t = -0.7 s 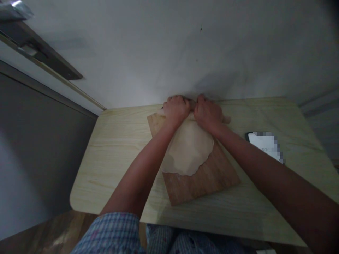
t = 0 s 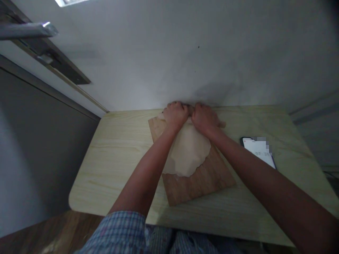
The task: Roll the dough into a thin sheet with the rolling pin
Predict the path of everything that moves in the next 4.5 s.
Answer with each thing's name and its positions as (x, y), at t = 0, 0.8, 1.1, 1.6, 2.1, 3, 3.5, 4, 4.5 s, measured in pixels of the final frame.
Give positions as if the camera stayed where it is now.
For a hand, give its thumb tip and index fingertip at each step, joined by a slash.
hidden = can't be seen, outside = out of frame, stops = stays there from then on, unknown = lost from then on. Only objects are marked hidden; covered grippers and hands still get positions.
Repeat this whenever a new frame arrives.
wooden rolling pin: (192, 121) (190, 131) (189, 137) (190, 146) (186, 139) (179, 132) (179, 126) (178, 127) (182, 133)
left hand: (183, 106)/(180, 108) (183, 127)/(177, 121) (183, 135)/(175, 132) (183, 151)/(177, 149) (182, 137)/(178, 135) (171, 120)/(170, 120) (168, 112)/(168, 114) (167, 112)/(169, 112) (174, 125)/(172, 125)
right hand: (196, 110)/(196, 110) (191, 133)/(192, 122) (192, 139)/(190, 128) (195, 148)/(191, 141) (184, 134)/(182, 123) (176, 118)/(175, 109) (175, 111)/(174, 109) (174, 110)/(173, 112) (179, 124)/(179, 122)

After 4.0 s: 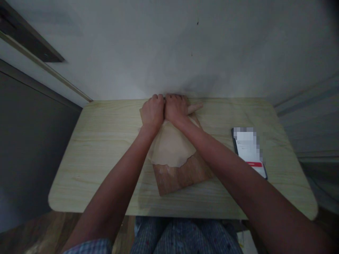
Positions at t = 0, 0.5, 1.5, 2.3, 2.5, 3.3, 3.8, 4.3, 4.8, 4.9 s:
wooden rolling pin: (172, 118) (176, 125) (178, 129) (175, 116) (175, 114) (175, 118) (179, 129) (180, 132) (177, 122) (176, 121)
left hand: (160, 101)/(162, 102) (167, 115)/(166, 115) (178, 126)/(172, 113) (169, 103)/(169, 103) (168, 98)/(169, 99) (173, 106)/(171, 107) (178, 129)/(175, 125) (179, 137)/(177, 125) (175, 119)/(174, 107) (174, 116)/(172, 105)
right hand: (167, 100)/(166, 102) (173, 114)/(172, 113) (177, 120)/(174, 114) (172, 95)/(171, 102) (170, 91)/(170, 98) (171, 102)/(169, 105) (179, 128)/(176, 122) (181, 135)/(176, 123) (174, 116)/(172, 111) (173, 113)/(171, 109)

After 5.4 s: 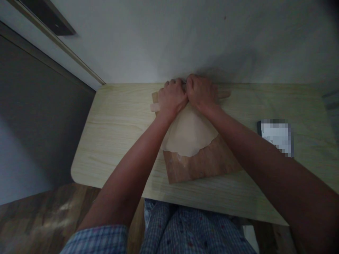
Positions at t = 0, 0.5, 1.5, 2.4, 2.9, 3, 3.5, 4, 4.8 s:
wooden rolling pin: (190, 101) (188, 96) (188, 97) (191, 110) (190, 107) (190, 107) (191, 110) (191, 115) (191, 120)
left hand: (187, 86)/(181, 86) (182, 78)/(180, 81) (181, 79)/(179, 83) (190, 112)/(186, 96) unknown
right hand: (189, 80)/(188, 86) (183, 68)/(185, 79) (185, 74)/(186, 81) (188, 106)/(189, 104) (188, 93)/(191, 88) (188, 93)/(193, 85) (191, 95)/(189, 90) (192, 103)/(188, 94) (194, 113)/(190, 102)

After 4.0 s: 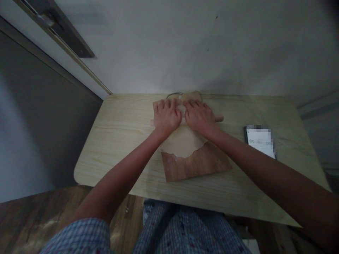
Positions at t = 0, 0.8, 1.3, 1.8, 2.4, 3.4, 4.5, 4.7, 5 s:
wooden rolling pin: (186, 121) (187, 125) (187, 123) (187, 125) (189, 131) (188, 122) (188, 119) (188, 119) (187, 124)
left hand: (177, 110)/(176, 100) (179, 120)/(176, 107) (181, 110)/(175, 99) (182, 111)/(180, 95) (183, 127)/(182, 108) (184, 105)/(180, 100) unknown
right hand: (188, 111)/(185, 103) (189, 119)/(186, 110) (184, 110)/(183, 101) (183, 109)/(183, 99) (187, 124)/(183, 111) (186, 107)/(187, 104) unknown

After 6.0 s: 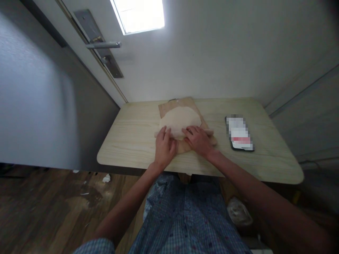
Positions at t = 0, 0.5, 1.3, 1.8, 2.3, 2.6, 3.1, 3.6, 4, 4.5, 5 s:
wooden rolling pin: (184, 133) (199, 124) (204, 127) (206, 127) (208, 125) (208, 125) (200, 124) (183, 122) (183, 122) (181, 119) (180, 114)
flat sheet of dough: (180, 123) (179, 124) (181, 124) (173, 98) (181, 124) (181, 123) (180, 126) stops
left hand: (172, 141)/(170, 130) (161, 126)/(160, 127) (171, 121)/(169, 119) (170, 94)/(168, 96) (180, 136)/(185, 127) (192, 129)/(187, 114) (188, 124)/(180, 114) (176, 127)/(177, 125) (174, 120)/(171, 117) (174, 112)/(172, 112) (171, 104)/(170, 106)
right hand: (186, 138)/(182, 131) (198, 121)/(199, 123) (205, 123)/(204, 127) (206, 123)/(205, 127) (209, 122)/(207, 127) (208, 123)/(207, 127) (198, 121)/(200, 124) (185, 124)/(182, 120) (182, 121)/(180, 120) (179, 112)/(178, 107) (176, 104)/(176, 103)

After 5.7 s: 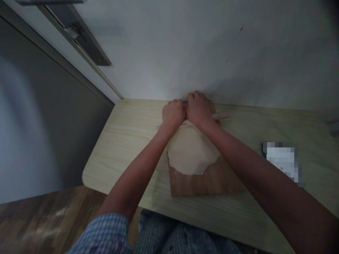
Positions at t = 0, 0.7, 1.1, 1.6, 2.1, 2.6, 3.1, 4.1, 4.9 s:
wooden rolling pin: (192, 121) (197, 142) (197, 140) (195, 128) (194, 120) (194, 116) (194, 125) (195, 136) (195, 121)
left hand: (182, 105)/(180, 107) (193, 144)/(188, 129) (193, 142)/(190, 129) (189, 115)/(185, 108) (188, 102)/(185, 106) (187, 96)/(184, 102) (186, 117)/(184, 118) (191, 140)/(187, 125) (189, 109)/(187, 110)
right hand: (190, 100)/(188, 101) (196, 140)/(194, 130) (196, 138)/(193, 127) (191, 114)/(192, 104) (190, 101)/(191, 102) (190, 98)/(190, 100) (193, 114)/(193, 115) (195, 136)/(190, 129) (192, 107)/(194, 107)

